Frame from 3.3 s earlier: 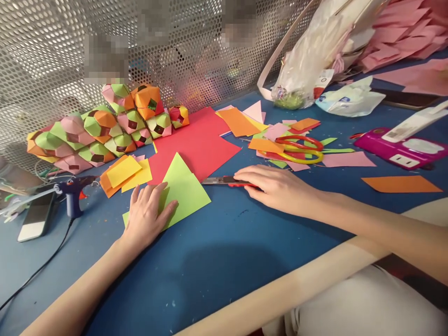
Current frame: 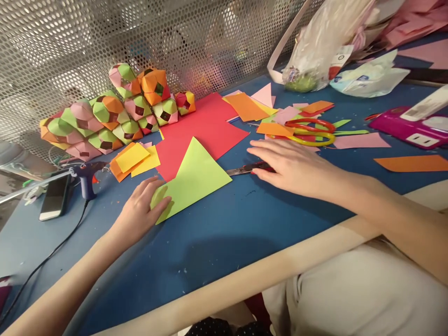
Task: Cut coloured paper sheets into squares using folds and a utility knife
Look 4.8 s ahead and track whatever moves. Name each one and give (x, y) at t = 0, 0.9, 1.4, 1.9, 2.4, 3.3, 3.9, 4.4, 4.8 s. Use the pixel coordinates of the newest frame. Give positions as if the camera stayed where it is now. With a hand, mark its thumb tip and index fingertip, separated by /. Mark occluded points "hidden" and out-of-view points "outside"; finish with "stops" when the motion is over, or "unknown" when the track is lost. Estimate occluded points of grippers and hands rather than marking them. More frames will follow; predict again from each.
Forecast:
red utility knife: (253, 169) (255, 166) (263, 170) (266, 171) (267, 174) (271, 184) (271, 186) (267, 187) (264, 188)
lime green paper sheet: (194, 177) (196, 172) (198, 172) stops
left hand: (170, 199)/(166, 185) (180, 191)/(173, 172) (182, 197)/(194, 185) (185, 202)/(199, 191) unknown
right hand: (254, 168)/(247, 153) (264, 170)/(257, 167) (273, 172)/(262, 168) (276, 173)/(261, 169) (275, 175)/(260, 172) (280, 187)/(266, 185) (279, 189)/(265, 186) (278, 190)/(262, 188) (274, 193)/(259, 190)

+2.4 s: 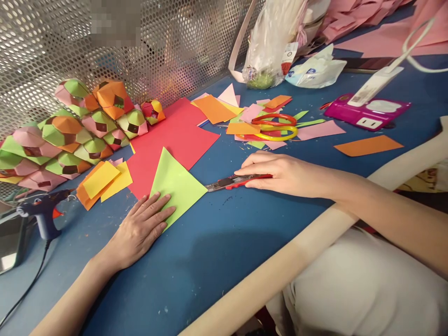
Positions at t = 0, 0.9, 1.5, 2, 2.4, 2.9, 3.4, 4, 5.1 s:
red utility knife: (239, 181) (245, 192) (246, 194) (241, 196) (238, 198) (234, 203) (231, 207) (226, 210) (218, 220)
right hand: (248, 182)/(234, 179) (254, 194)/(242, 193) (253, 197)/(240, 195) (252, 197)/(237, 197) (249, 201)/(234, 201) (243, 206)/(229, 206) (242, 210)/(226, 208) (239, 213)/(222, 211) (231, 223)/(214, 219)

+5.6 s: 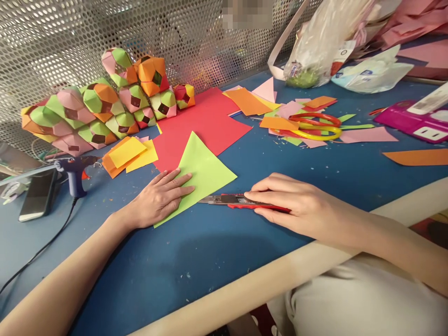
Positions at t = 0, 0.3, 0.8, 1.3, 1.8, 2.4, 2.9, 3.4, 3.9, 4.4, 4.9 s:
red utility knife: (245, 202) (243, 204) (236, 206) (229, 208) (230, 211) (225, 214) (221, 218) (221, 220) (213, 222) (209, 223) (201, 231)
right hand: (258, 206)/(242, 200) (255, 207)/(238, 202) (251, 211)/(235, 206) (248, 213)/(229, 208) (247, 215)/(227, 210) (246, 218)/(223, 217) (241, 221)/(220, 220) (239, 224)/(218, 221) (233, 226)/(212, 222) (231, 226)/(211, 224) (227, 234)/(208, 236)

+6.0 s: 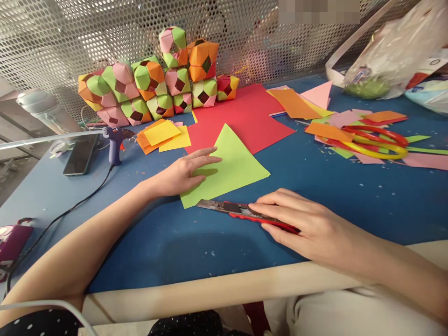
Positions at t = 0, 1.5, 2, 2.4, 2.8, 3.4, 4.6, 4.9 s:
red utility knife: (246, 213) (293, 190) (246, 204) (240, 207) (238, 207) (235, 213) stops
lime green paper strip: hidden hidden hidden hidden hidden hidden (245, 152) (328, 70)
left hand: (204, 176)/(222, 161) (206, 165)/(214, 142) (208, 166)/(215, 157) (211, 184)/(221, 176) (211, 185)/(221, 176) unknown
right hand: (268, 220)/(245, 210) (312, 196)/(295, 190) (264, 208)/(243, 204) (255, 213)/(239, 205) (254, 214)/(239, 207) (252, 216)/(235, 211) (252, 145)/(239, 129) (336, 95)/(338, 82)

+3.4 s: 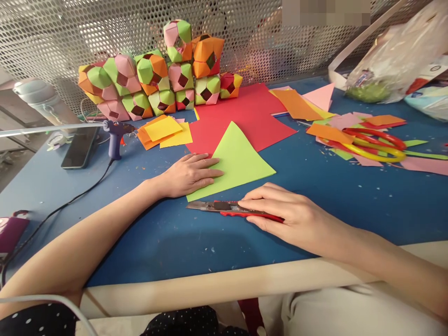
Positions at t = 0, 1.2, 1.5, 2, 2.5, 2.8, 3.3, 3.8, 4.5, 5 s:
lime green paper sheet: hidden (224, 165) (232, 157) (234, 155) (236, 153) (242, 149) (226, 147) (231, 147) (229, 144) (217, 146)
lime green paper strip: hidden (238, 153) (323, 74) (314, 87) (320, 91) (330, 99) stops
right hand: (252, 213)/(235, 207) (254, 143)/(242, 126) (339, 96)/(342, 82) (322, 104)/(330, 79) (342, 100)/(381, 58) (285, 120)/(278, 112) (244, 147)/(242, 131) (275, 106)/(253, 107) (227, 170)/(220, 137) (236, 217)/(219, 196)

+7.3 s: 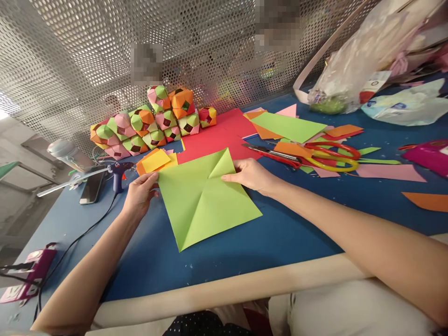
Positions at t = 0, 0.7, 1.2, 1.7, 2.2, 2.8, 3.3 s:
lime green paper sheet: (207, 196) (208, 188) (210, 190) (213, 201) (211, 204) (215, 201) (214, 200)
left hand: (161, 175)/(160, 175) (167, 186)/(162, 172) (211, 227)/(216, 211) (212, 228)/(217, 212) (229, 270)/(232, 251) (193, 221)/(199, 220) (192, 224)/(197, 220)
right hand: (222, 180)/(221, 176) (226, 176)/(220, 171) (223, 179)/(218, 171) (244, 188)/(235, 193) (257, 193)/(236, 197) (257, 195)/(245, 203) (257, 201)/(255, 210)

